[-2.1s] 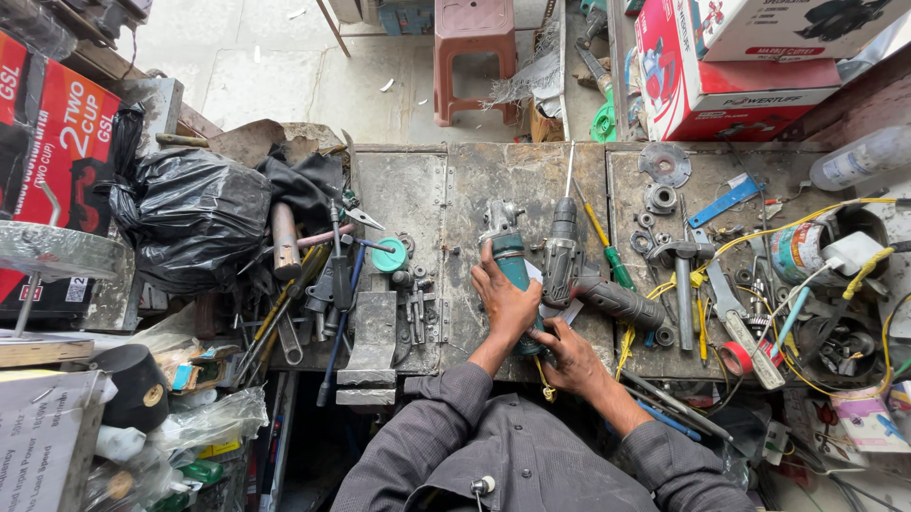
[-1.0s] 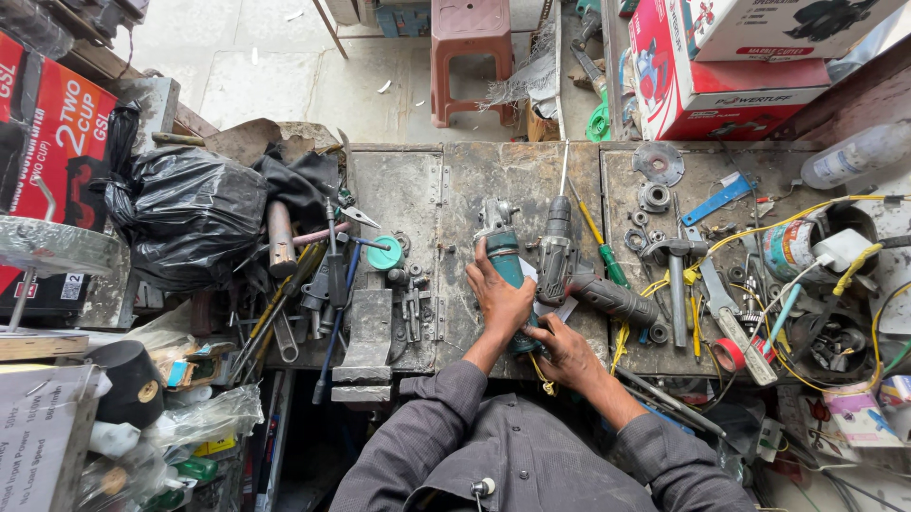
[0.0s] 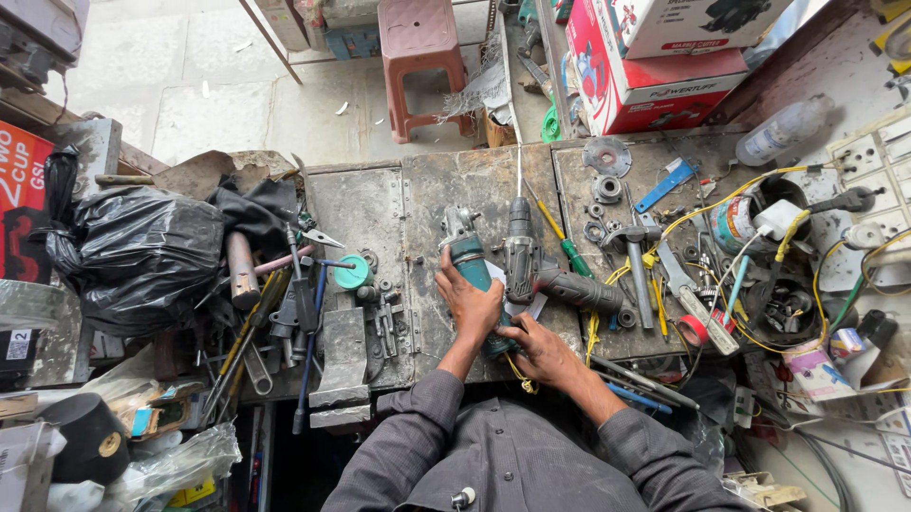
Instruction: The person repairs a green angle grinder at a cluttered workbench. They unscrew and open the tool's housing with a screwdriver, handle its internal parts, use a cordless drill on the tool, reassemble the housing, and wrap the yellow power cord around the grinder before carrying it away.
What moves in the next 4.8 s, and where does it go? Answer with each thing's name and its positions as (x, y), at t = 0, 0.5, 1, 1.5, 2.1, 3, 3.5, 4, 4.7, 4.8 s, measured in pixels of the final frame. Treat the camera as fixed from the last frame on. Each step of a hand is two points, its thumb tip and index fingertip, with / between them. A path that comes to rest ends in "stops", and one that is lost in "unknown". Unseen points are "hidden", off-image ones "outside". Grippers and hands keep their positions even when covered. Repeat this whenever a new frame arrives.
green angle grinder: (474, 276) (473, 287) (484, 288) (470, 289) (470, 287) (455, 295) (438, 287) (435, 289) (506, 298) (503, 298)
small round metal flange: (595, 210) (595, 210) (595, 210) (595, 210) (612, 203) (525, 240) (521, 237) (528, 234) (551, 243) (550, 241)
left hand: (493, 281)/(444, 246) (494, 291)/(441, 257) (503, 293)/(452, 254) (482, 295)/(437, 262) (483, 295)/(434, 261) (478, 303)/(420, 267) (461, 293)/(401, 257) (454, 295)/(398, 259) (521, 306)/(479, 243) (523, 306)/(478, 242)
right hand: (517, 358)/(498, 327) (516, 371)/(498, 342) (533, 361)/(523, 332) (631, 222)/(636, 210) (590, 207)/(609, 196) (499, 252)/(507, 235) (485, 242)/(489, 227) (480, 241)/(485, 227) (534, 253)/(539, 238) (535, 252)/(539, 237)

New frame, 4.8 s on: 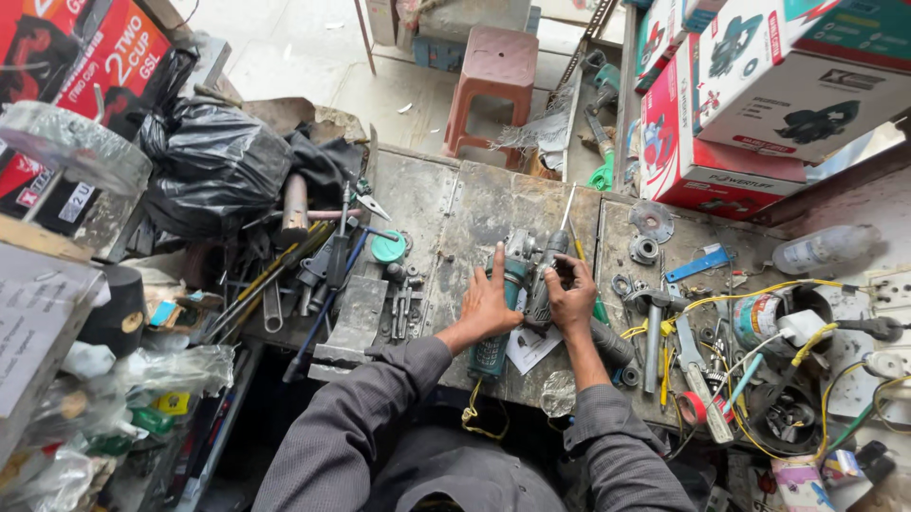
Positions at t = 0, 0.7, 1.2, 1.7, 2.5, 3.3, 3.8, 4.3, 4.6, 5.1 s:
green angle grinder: (503, 302) (478, 286) (468, 283) stops
small round metal flange: (561, 269) (540, 254) (535, 250) (485, 216) (485, 223) (488, 224) (489, 222) hidden hidden hidden
round metal lock nut: hidden hidden hidden hidden hidden hidden (619, 240) (491, 216) stops
left hand: (519, 316)/(495, 241) (494, 289)/(472, 237) (480, 285)/(458, 238) stops
right hand: (548, 265)/(556, 253) (530, 254)/(537, 242) (525, 251)/(533, 238) (493, 229)/(495, 208) (509, 243)/(515, 219) (606, 265)/(623, 262) (598, 233)/(610, 228) (499, 217)/(492, 207) (493, 223)/(495, 208) (489, 229)/(492, 209)

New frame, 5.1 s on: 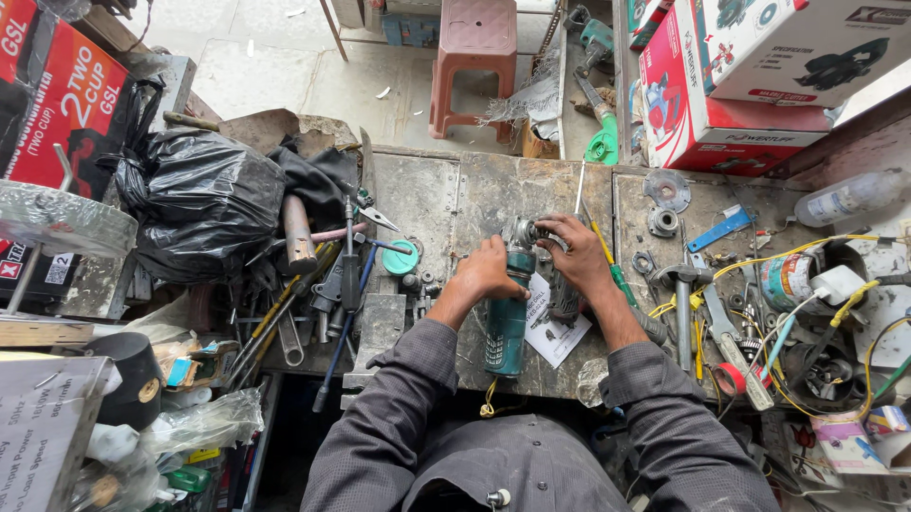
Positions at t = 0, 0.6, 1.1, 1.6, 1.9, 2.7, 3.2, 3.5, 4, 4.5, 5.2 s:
green angle grinder: (510, 299) (510, 298) (511, 297) (510, 299) (511, 301) (512, 306) (511, 308) (528, 312) (551, 321) (533, 409) (555, 393)
yellow power cord: (487, 407) (487, 407) (487, 407) (487, 407) (487, 407) (487, 407) (487, 407) (487, 407) (487, 407) (487, 407) (536, 487)
grey cordless drill: (568, 294) (568, 294) (568, 294) (568, 294) (568, 294) (568, 294) (568, 294) (584, 301) (604, 314) (612, 323) (582, 364)
round metal lock nut: (532, 230) (531, 229) (536, 230) (536, 230) (543, 230) (536, 237) (546, 244) hidden hidden hidden hidden
left hand: (526, 299)/(495, 247) (524, 298)/(493, 247) (527, 298)/(495, 248) (526, 298)/(494, 248) (525, 303)/(495, 248) (529, 305)/(495, 246) (531, 305)/(499, 250) (547, 309)/(512, 247) (566, 351)/(521, 303) (552, 441)/(520, 378) (581, 448)/(553, 363)
right hand: (537, 244)/(538, 222) (531, 218)/(541, 215) (568, 239)/(556, 223) (557, 241)/(556, 225) (540, 240)/(545, 224) (533, 240)/(540, 222) (549, 247)/(557, 232) (587, 313)/(609, 282) (621, 352)/(627, 304) (623, 354)/(634, 309) (571, 398)/(556, 366)

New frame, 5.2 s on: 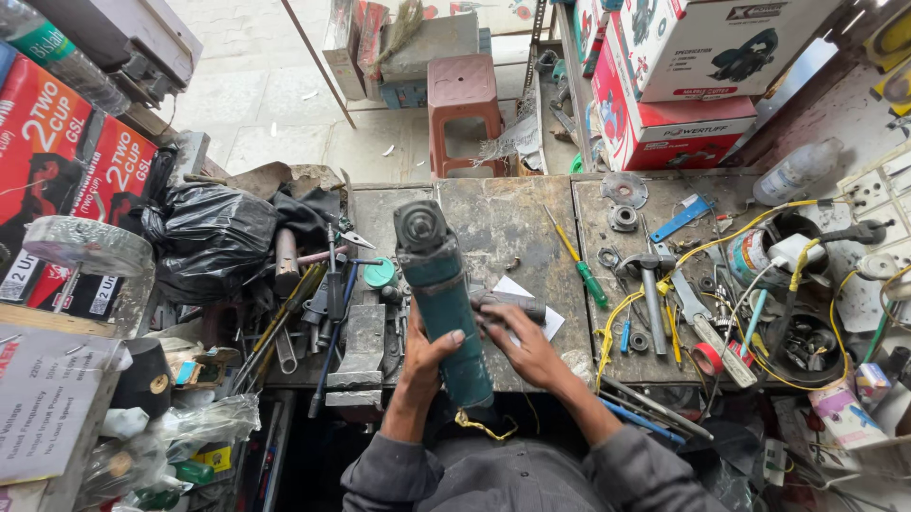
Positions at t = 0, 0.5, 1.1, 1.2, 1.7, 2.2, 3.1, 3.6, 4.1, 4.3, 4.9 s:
green angle grinder: (443, 302) (340, 234) (444, 297) (479, 349) (422, 255) (432, 330) (430, 333) (422, 300) (438, 348) (444, 359) (502, 394)
yellow power cord: (481, 427) (457, 394) (530, 341) (507, 332) (498, 325) (477, 365) (424, 359) (424, 319) (457, 373) (454, 375) (510, 405)
grey cordless drill: (498, 303) (445, 290) stops
left hand: (459, 336)/(448, 284) (381, 263)/(367, 215) (438, 347)/(421, 278) (476, 389)/(473, 322) (458, 293)/(394, 245) (429, 318)/(453, 316) (446, 395)/(422, 323) (408, 308)/(445, 289) (439, 367)/(451, 335) (451, 380)/(455, 348) (478, 443)/(506, 371)
right hand: (493, 334)/(484, 314) (486, 420)/(488, 362) (596, 318)/(602, 303) (555, 285)/(559, 268) (570, 412)/(563, 419) (559, 351)/(572, 347) (531, 322)/(532, 330) (499, 365)/(497, 354) (569, 245)/(564, 261) (523, 246)/(530, 255) (498, 264)/(510, 261)

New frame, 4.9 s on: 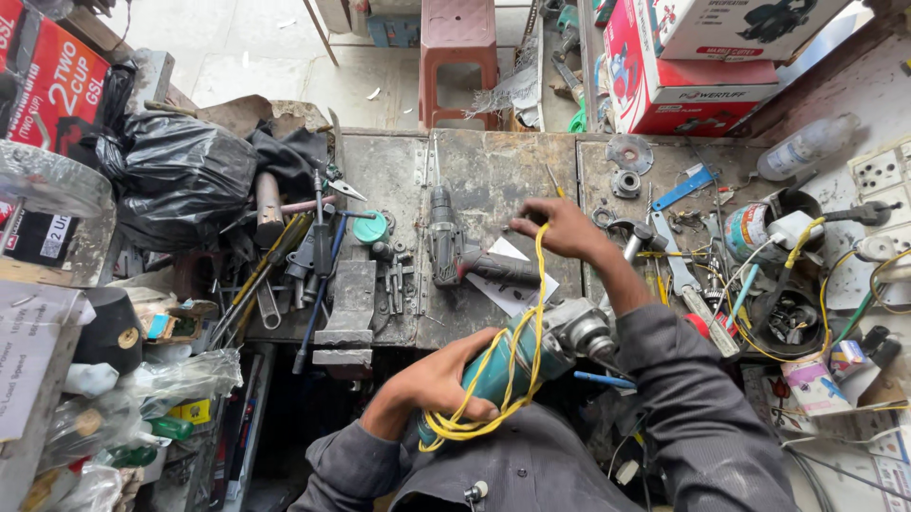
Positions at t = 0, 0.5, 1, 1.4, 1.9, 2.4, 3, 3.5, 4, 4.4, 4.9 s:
green angle grinder: (512, 363) (481, 293) (440, 260) (422, 248) (474, 299) (495, 305) (490, 293) (508, 295) (533, 298) (551, 314) (553, 342)
yellow power cord: (510, 370) (474, 316) (449, 285) (457, 280) (480, 310) (501, 314) (502, 309) (524, 301) (547, 302) (565, 325) (560, 357)
left hand: (488, 412)/(515, 339) (475, 349)/(481, 274) (457, 311)/(443, 248) (451, 256)/(408, 240) (485, 297)/(477, 273) (507, 312)/(491, 288) (509, 305)/(483, 283) (531, 318)/(480, 276) (545, 333)/(506, 283) (551, 364)/(526, 302) (537, 383)/(539, 321)
right hand: (508, 226)/(519, 224) (640, 234)/(636, 229) (658, 241)/(654, 248) (492, 415)/(476, 384) (521, 324)/(533, 307) (531, 320)/(536, 305) (547, 314)/(540, 286) (510, 321)/(512, 291) (539, 316)/(529, 287) (556, 343)/(549, 303) (548, 364)/(556, 323)

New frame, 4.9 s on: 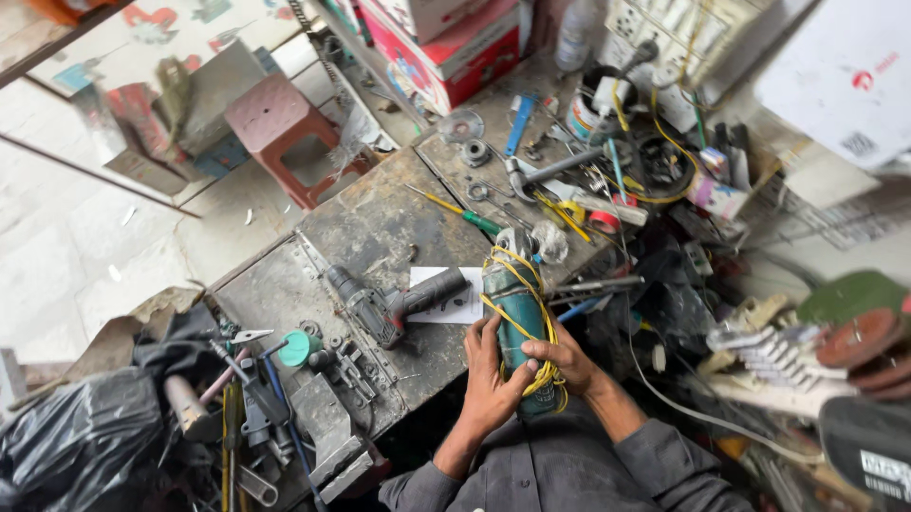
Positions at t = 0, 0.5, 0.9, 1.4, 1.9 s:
green angle grinder: (521, 320) (573, 466) outside outside outside
yellow power cord: (535, 327) (576, 485) outside outside outside
left hand: (533, 363)/(497, 312) outside/(567, 445) outside outside/(673, 502) (640, 504)/(641, 481)
right hand: (529, 341)/(514, 300) (557, 493)/(573, 441) outside outside outside

